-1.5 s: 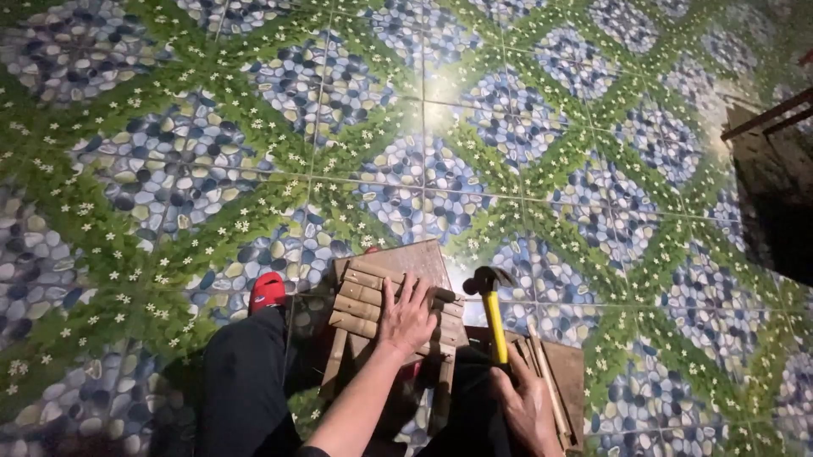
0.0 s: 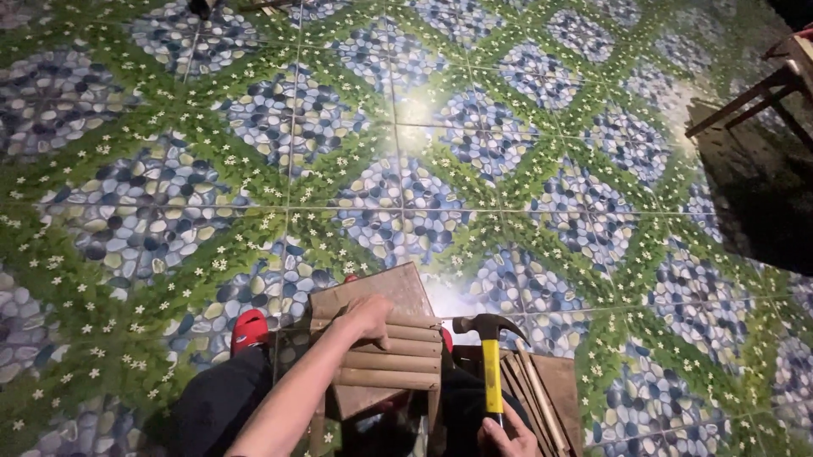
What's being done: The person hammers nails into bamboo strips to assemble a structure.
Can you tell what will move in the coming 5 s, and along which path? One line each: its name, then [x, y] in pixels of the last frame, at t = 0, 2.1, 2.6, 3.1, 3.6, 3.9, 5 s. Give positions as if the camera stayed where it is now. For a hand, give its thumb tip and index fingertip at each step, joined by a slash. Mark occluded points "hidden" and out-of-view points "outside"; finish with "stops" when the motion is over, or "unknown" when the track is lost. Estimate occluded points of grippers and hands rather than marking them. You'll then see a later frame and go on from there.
yellow-handled claw hammer: [492, 366] hidden hidden [476, 381] [465, 380] [454, 379] [454, 374]
bamboo slat frame: [385, 354] [368, 329] [362, 336] [361, 340] [356, 333] stops
left hand: [390, 354]/[378, 328] [352, 334]/[343, 323] [353, 346]/[347, 365] [361, 361]/[349, 375] [414, 374]/[411, 324] [411, 372]/[413, 326] [409, 355]/[414, 328]

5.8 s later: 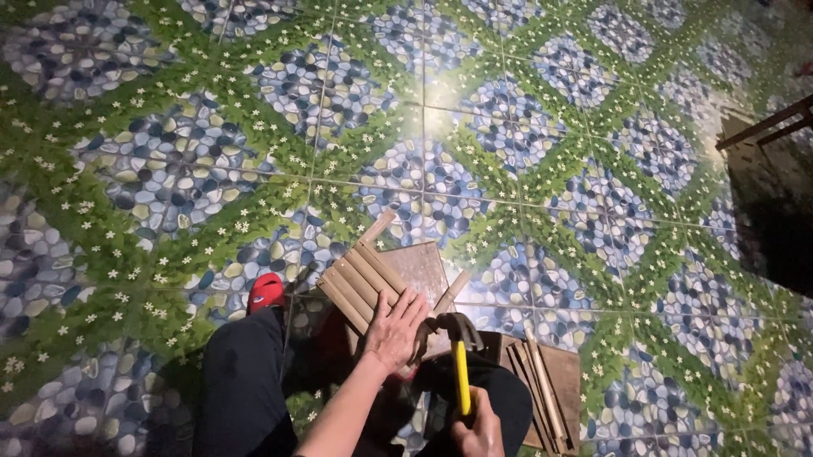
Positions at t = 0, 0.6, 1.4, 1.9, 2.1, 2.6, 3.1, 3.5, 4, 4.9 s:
left hand: [413, 336]/[430, 304] [416, 340]/[430, 307] [417, 333]/[431, 303] [428, 335]/[433, 303] [434, 340]/[432, 303] [422, 332]/[432, 303] [414, 333]/[430, 304] [436, 339]/[431, 303] [427, 335]/[431, 302] [437, 339]/[430, 303]
right hand: [458, 423]/[457, 396] [459, 394]/[464, 360] [453, 390]/[455, 361] [454, 390]/[459, 364] [455, 392]/[461, 365] [448, 394]/[452, 387] [457, 360]/[456, 372] [460, 358]/[459, 377] [455, 359]/[455, 378] [456, 361]/[453, 376]

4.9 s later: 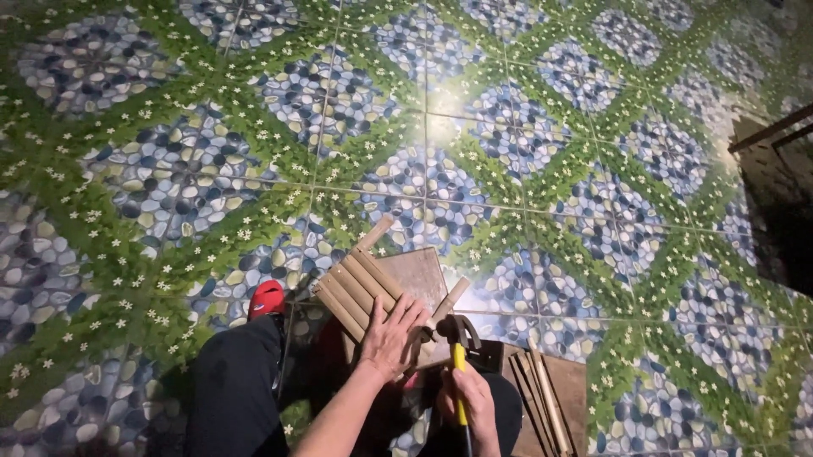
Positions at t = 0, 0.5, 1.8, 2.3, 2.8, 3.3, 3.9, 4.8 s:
left hand: [434, 346]/[428, 310] [409, 337]/[429, 309] [413, 328]/[429, 304] [400, 332]/[427, 303] [386, 334]/[430, 302] [391, 333]/[429, 302] [394, 335]/[429, 300] [404, 327]/[430, 302]
right hand: [453, 369]/[450, 385] [464, 365]/[450, 374] [457, 375]/[446, 383] [452, 365]/[448, 401] [453, 370]/[443, 384] [455, 365]/[441, 373] [453, 364]/[444, 372] [454, 365]/[446, 389]

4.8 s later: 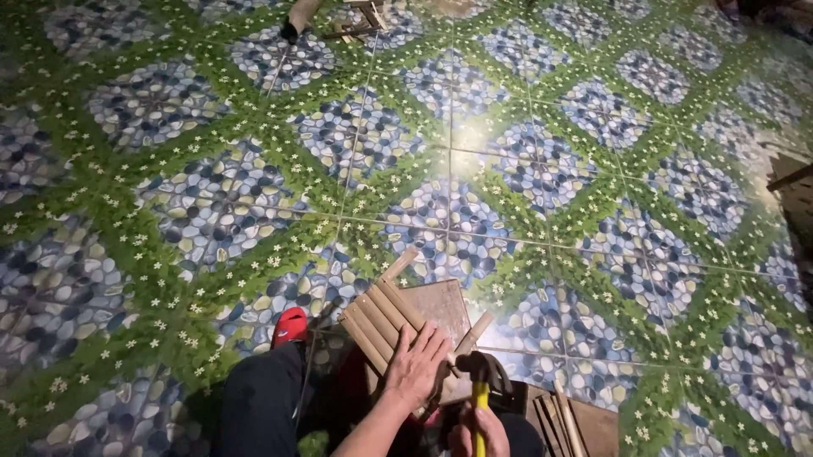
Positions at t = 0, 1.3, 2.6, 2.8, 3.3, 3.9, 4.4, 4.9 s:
yellow-handled claw hammer: [480, 397] [483, 399] [483, 396] [485, 400] [485, 399] [481, 392] [497, 386] [502, 384]
left hand: [425, 362]/[452, 338] [417, 361]/[452, 337] [430, 363]/[450, 339] [424, 358]/[451, 338] [421, 360]/[450, 337] [441, 371]/[452, 339] [444, 364]/[451, 340] [437, 369]/[454, 340]
right hand: [475, 406]/[466, 431] [477, 407]/[470, 423] [479, 404]/[471, 426] [483, 410]/[468, 413] [482, 410]/[468, 416] [476, 399]/[470, 421] [498, 393]/[489, 379] [513, 384]/[501, 410]

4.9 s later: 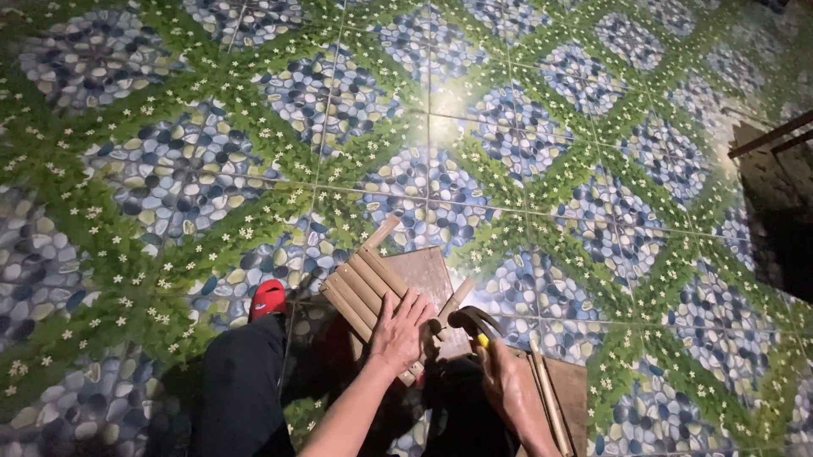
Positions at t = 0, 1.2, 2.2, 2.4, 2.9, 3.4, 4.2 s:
right hand: [493, 345]/[481, 370] [478, 355]/[483, 357] [480, 362]/[480, 347] [479, 358]/[476, 339] [479, 358]/[478, 356] [480, 354]/[483, 356] [482, 354]/[487, 360]

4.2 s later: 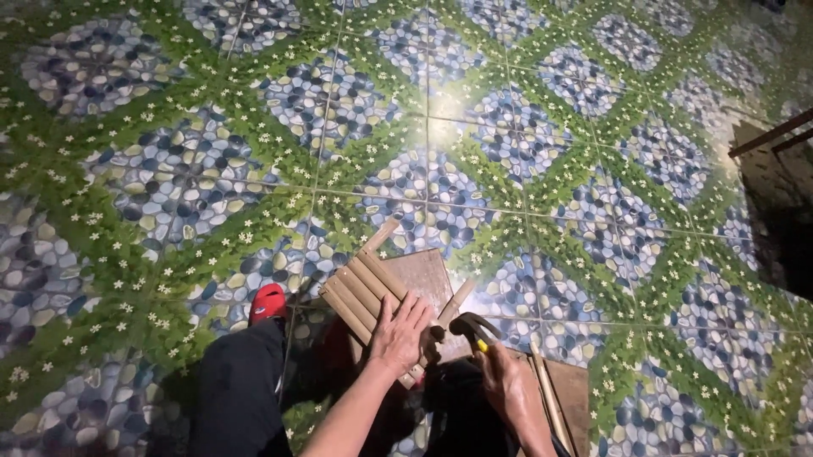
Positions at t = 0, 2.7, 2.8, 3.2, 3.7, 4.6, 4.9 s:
yellow-handled claw hammer: [483, 348] hidden [489, 417] [457, 412] [433, 408] [441, 404] [450, 413]
bamboo slat frame: [379, 310] [397, 324] [401, 319] [405, 318] [402, 309] [399, 309] [400, 317]
left hand: [407, 336]/[434, 306] [358, 302]/[348, 294] [358, 309]/[343, 286] [365, 336]/[353, 319] [373, 345]/[352, 337] [371, 348]/[350, 348] [375, 355]/[355, 359]

